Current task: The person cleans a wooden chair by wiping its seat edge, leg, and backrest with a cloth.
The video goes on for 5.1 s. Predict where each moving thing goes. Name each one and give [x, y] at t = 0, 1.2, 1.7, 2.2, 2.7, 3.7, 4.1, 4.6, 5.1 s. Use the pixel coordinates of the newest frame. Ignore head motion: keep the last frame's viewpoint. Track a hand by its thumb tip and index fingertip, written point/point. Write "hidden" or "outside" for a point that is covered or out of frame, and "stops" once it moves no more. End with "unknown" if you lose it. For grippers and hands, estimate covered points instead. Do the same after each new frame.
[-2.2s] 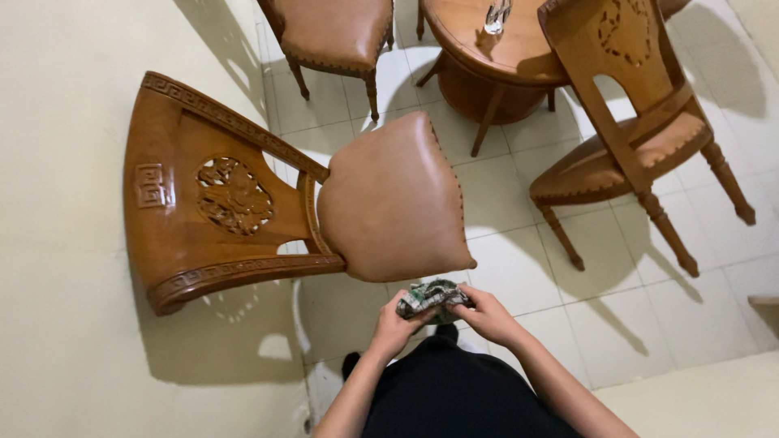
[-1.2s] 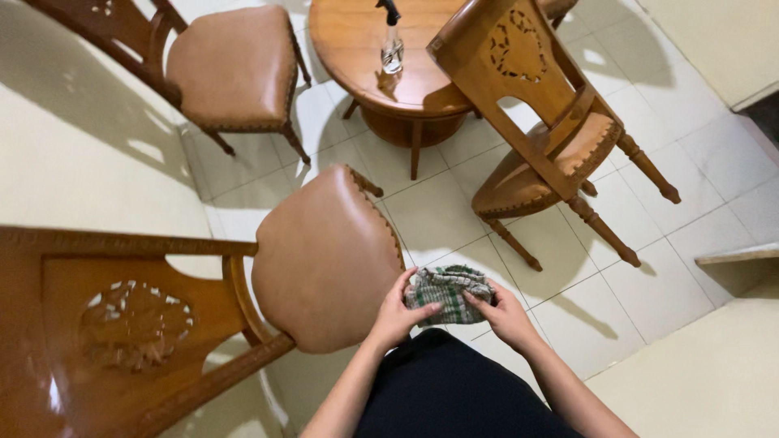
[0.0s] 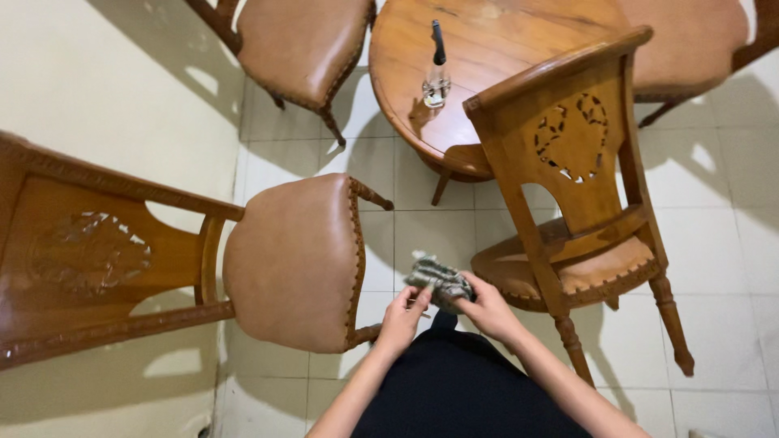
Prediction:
green and grey checkered cloth: [439, 281] [458, 284] [499, 284] [483, 306] [444, 265] [420, 226] [417, 215] [393, 180] [384, 171]
left hand: [428, 295]/[427, 299] [448, 300]/[444, 292] [487, 285]/[482, 286] [486, 331]/[470, 325] [444, 292]/[428, 282] [440, 254]/[424, 242] [438, 241]/[417, 229] [424, 204]/[399, 194] [409, 194]/[391, 180]
right hand: [450, 297]/[446, 279] [467, 287]/[465, 260] [519, 270]/[508, 263] [503, 292]/[496, 278] [453, 255]/[450, 246] [424, 216]/[424, 210] [422, 205]/[422, 199] [396, 168]/[396, 164] [394, 177]/[388, 164]

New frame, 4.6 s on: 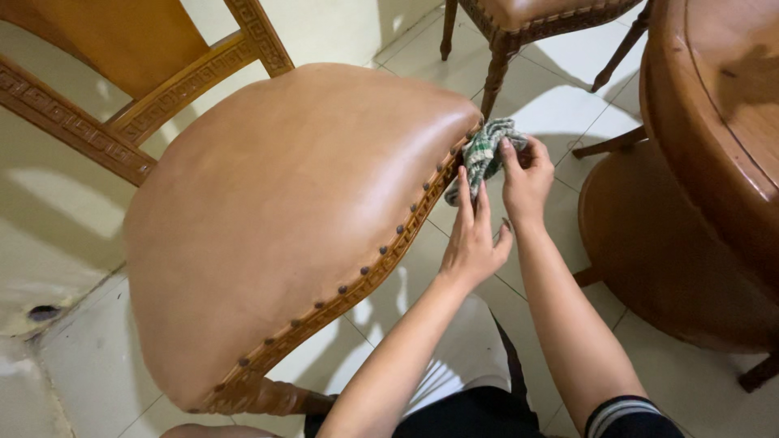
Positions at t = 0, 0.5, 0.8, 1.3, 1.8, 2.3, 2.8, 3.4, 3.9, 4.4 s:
green and grey checkered cloth: [486, 155] [483, 131] [478, 120] [477, 137] [480, 132] [486, 149] [486, 158] [479, 165] stops
left hand: [503, 229]/[476, 181] [492, 195]/[482, 151] [498, 198]/[484, 150] [485, 222]/[466, 173] [507, 206]/[478, 160] [495, 212]/[476, 165] [500, 208]/[482, 178] [482, 212]/[468, 186] [484, 208]/[470, 183] [488, 205]/[474, 182]
right hand: [505, 140]/[511, 135] [491, 152]/[498, 128] [494, 114]/[493, 98] [471, 158]/[492, 124] [484, 139]/[503, 110] [481, 166]/[498, 140] [511, 144]/[497, 138] [488, 177]/[491, 157] [487, 170]/[491, 148] [482, 174]/[490, 153]

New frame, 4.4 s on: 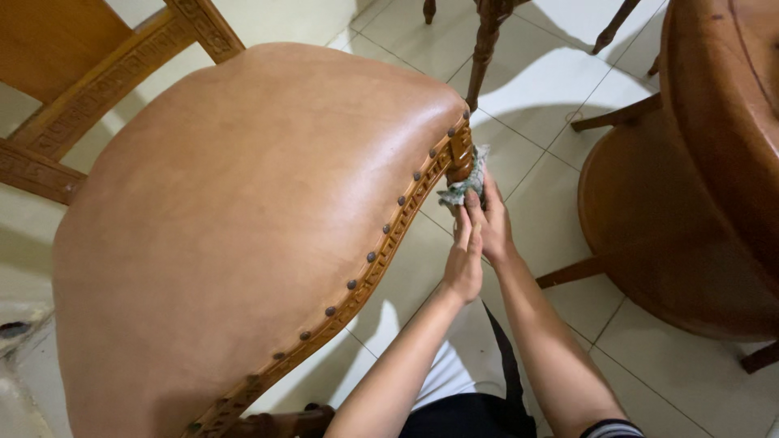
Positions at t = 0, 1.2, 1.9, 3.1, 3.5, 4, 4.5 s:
green and grey checkered cloth: [466, 184] [470, 225] [470, 241] [481, 223] [510, 238] [455, 189] [390, 256]
left hand: [474, 234]/[460, 200] [475, 243]/[465, 229] [463, 243]/[473, 244] [483, 260]/[459, 225] [517, 286]/[485, 255] [464, 260]/[435, 212] [402, 360]/[379, 312]
right hand: [468, 193]/[476, 165] [481, 231]/[482, 211] [473, 251]/[487, 236] [496, 234]/[486, 225] [528, 258]/[514, 235] [472, 203]/[471, 160] [381, 285]/[408, 231]

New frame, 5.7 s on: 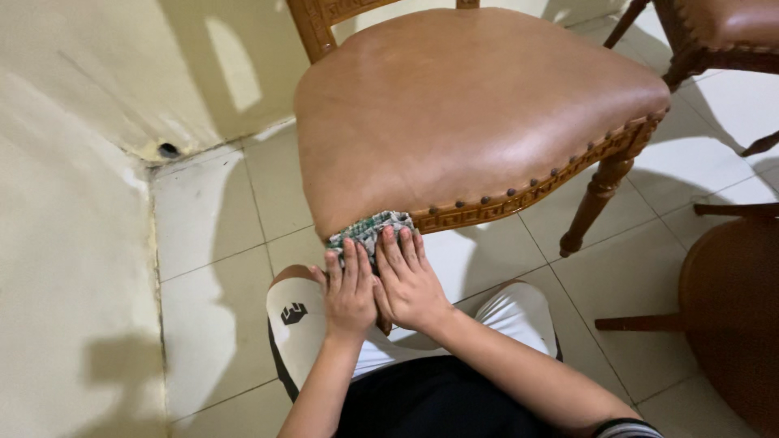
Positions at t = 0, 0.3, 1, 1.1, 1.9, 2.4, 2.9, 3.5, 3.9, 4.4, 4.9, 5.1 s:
green and grey checkered cloth: [370, 232] [435, 221] [626, 135] [627, 131] [516, 204] [407, 228] [364, 240] [360, 238] [356, 236] [349, 236] [359, 248] [358, 256]
left hand: [373, 274]/[359, 245] [435, 266]/[426, 229] [617, 196]/[636, 144] [623, 185]/[645, 134] [501, 250]/[514, 210] [409, 277]/[397, 237] [366, 276]/[339, 248] [363, 248]/[314, 228] [355, 244]/[309, 226] [353, 248]/[314, 222] [357, 261]/[330, 234] [363, 270]/[335, 244]
right hand: [375, 280]/[381, 240] [441, 266]/[451, 225] [614, 170]/[634, 134] [637, 164]/[640, 130] [519, 245]/[542, 203] [415, 279]/[426, 232] [380, 292]/[375, 245] [371, 292]/[372, 246] [366, 282]/[366, 243] [358, 281]/[360, 244] [366, 293]/[366, 257] [369, 301]/[367, 265]

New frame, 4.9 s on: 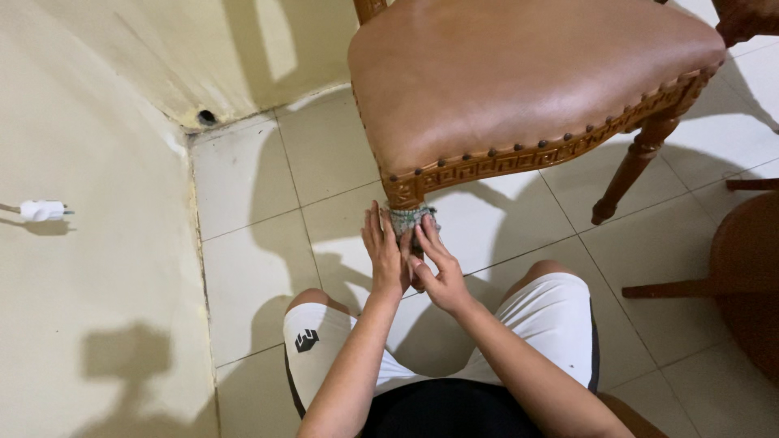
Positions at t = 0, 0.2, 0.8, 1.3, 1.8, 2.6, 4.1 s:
green and grey checkered cloth: [411, 221] [408, 230] [408, 226] [410, 229] [398, 220] [410, 243] [412, 273]
left hand: [409, 234]/[383, 208] [412, 243]/[386, 219] [410, 236]/[386, 210] [401, 229]/[384, 205] [397, 238]/[382, 224] [412, 259]/[400, 253] [415, 282]/[412, 282]
right hand: [419, 263]/[419, 229] [420, 271]/[418, 238] [407, 279]/[419, 229] [407, 264]/[423, 227] [419, 243]/[422, 210] [424, 268]/[430, 245] [432, 271]/[427, 258]

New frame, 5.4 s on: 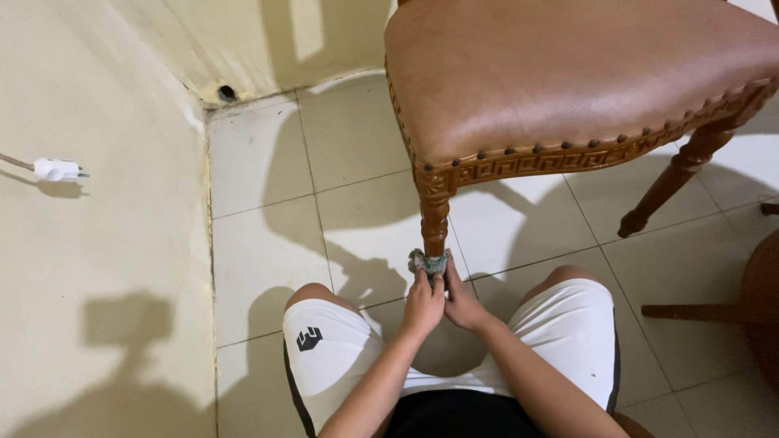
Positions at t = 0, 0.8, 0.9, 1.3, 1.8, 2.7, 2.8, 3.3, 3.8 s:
green and grey checkered cloth: [428, 263] [429, 280] [426, 279] [428, 274] [428, 268] [436, 251] [439, 250] [438, 245] [389, 186]
left hand: [439, 275]/[428, 268] [426, 289]/[418, 270] [424, 289]/[417, 270] [430, 288]/[411, 268] [427, 278]/[410, 263] [419, 263]/[414, 243] [416, 260]/[408, 242] [428, 264]/[416, 245] [377, 205]/[352, 192]
right hand: [432, 293]/[449, 247] [436, 292]/[447, 271] [434, 291]/[444, 273] [439, 291]/[450, 272] [437, 288]/[447, 267] [452, 269]/[452, 237] [455, 267]/[457, 233] [459, 267]/[469, 245] [407, 233]/[412, 215]

